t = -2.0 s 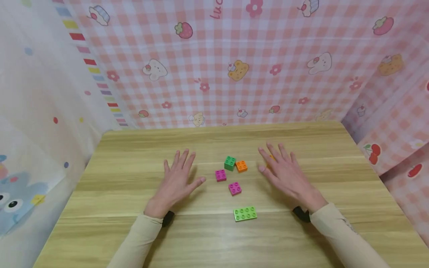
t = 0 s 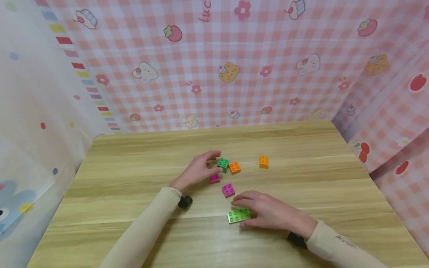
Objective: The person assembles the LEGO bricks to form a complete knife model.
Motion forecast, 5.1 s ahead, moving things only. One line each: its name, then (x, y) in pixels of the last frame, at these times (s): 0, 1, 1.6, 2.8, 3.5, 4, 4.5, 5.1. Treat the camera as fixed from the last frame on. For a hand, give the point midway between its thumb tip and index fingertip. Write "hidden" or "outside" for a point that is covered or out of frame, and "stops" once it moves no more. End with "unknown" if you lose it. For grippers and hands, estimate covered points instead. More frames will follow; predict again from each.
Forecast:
dark green square brick: (223, 165) (222, 165) (214, 162) (211, 187) (219, 201) (219, 202) (218, 206) (218, 206)
lime green long plate brick: (239, 215) (238, 216) (239, 205) (236, 191) (237, 188) (235, 189) (228, 194) (222, 197)
left hand: (221, 160) (222, 163) (214, 161) (212, 186) (220, 199) (220, 199) (213, 194) (207, 193)
right hand: (234, 211) (236, 212) (237, 203) (233, 190) (234, 188) (232, 189) (225, 193) (220, 196)

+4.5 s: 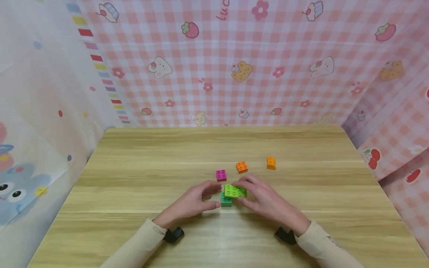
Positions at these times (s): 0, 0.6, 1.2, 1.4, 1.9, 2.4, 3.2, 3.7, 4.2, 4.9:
dark green square brick: (226, 200) (226, 200) (226, 200) (226, 200) (226, 203) (226, 204) (226, 207) (226, 210) (227, 208) (229, 205)
lime green long plate brick: (235, 191) (229, 194) (227, 195) (227, 195) (227, 195) (227, 196) (226, 199) (225, 202) (227, 200) (229, 197)
magenta square brick: (234, 189) (234, 189) (234, 189) (234, 189) (234, 189) (234, 189) (234, 189) (234, 189) (235, 187) (244, 182)
left hand: (220, 191) (214, 190) (221, 193) (222, 193) (221, 194) (221, 195) (221, 197) (222, 200) (223, 198) (225, 195)
right hand: (232, 190) (227, 193) (225, 194) (224, 194) (225, 194) (226, 194) (228, 192) (233, 186) (233, 186) (241, 180)

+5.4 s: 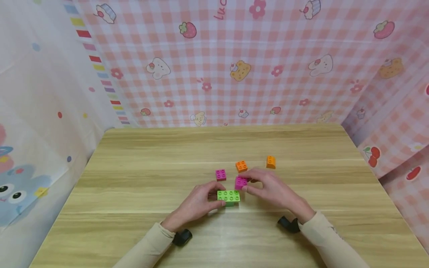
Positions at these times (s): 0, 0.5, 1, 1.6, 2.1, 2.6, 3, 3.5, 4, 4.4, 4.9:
magenta square brick: (241, 183) (235, 186) (231, 189) (229, 194) (228, 194) (229, 195) (228, 194) (227, 197) stops
right hand: (238, 180) (232, 183) (229, 186) (226, 191) (225, 193) (226, 194) (225, 193) (227, 177) (220, 171) (215, 172) (216, 172)

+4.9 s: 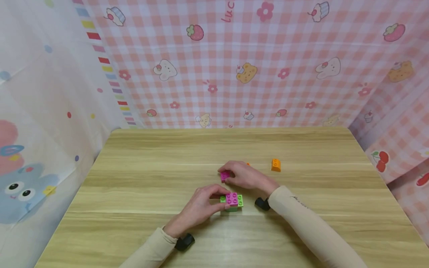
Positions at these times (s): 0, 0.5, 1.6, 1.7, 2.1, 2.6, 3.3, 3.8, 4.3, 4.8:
magenta square brick: (225, 176) (231, 172) (237, 181) (237, 183) (237, 187) (235, 193) stops
right hand: (220, 174) (226, 170) (232, 178) (232, 179) (232, 184) (231, 191) (229, 195) (230, 196) (230, 191) (243, 170)

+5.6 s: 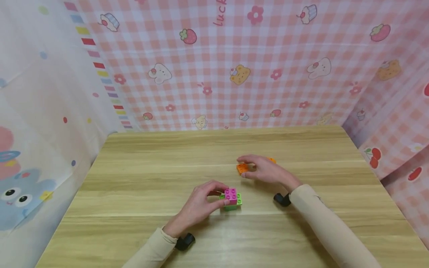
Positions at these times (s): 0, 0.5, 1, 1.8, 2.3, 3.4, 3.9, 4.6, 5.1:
orange square brick: (242, 168) (242, 168) (243, 170) (244, 172) (244, 175) (234, 189) (231, 191) stops
right hand: (237, 166) (238, 167) (240, 168) (242, 170) (241, 173) (232, 187) (229, 191) stops

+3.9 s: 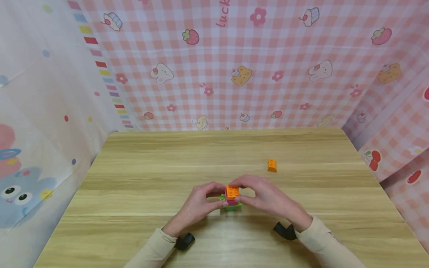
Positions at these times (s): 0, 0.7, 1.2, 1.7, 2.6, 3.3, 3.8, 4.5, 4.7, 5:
light orange sloped brick: (272, 165) (272, 165) (272, 165) (272, 165) (272, 165) (272, 165) (272, 164) (265, 164) (263, 164) (259, 165)
right hand: (230, 191) (229, 194) (229, 192) (242, 180) (265, 161) (266, 159) (267, 161) (262, 161) (259, 163) (256, 164)

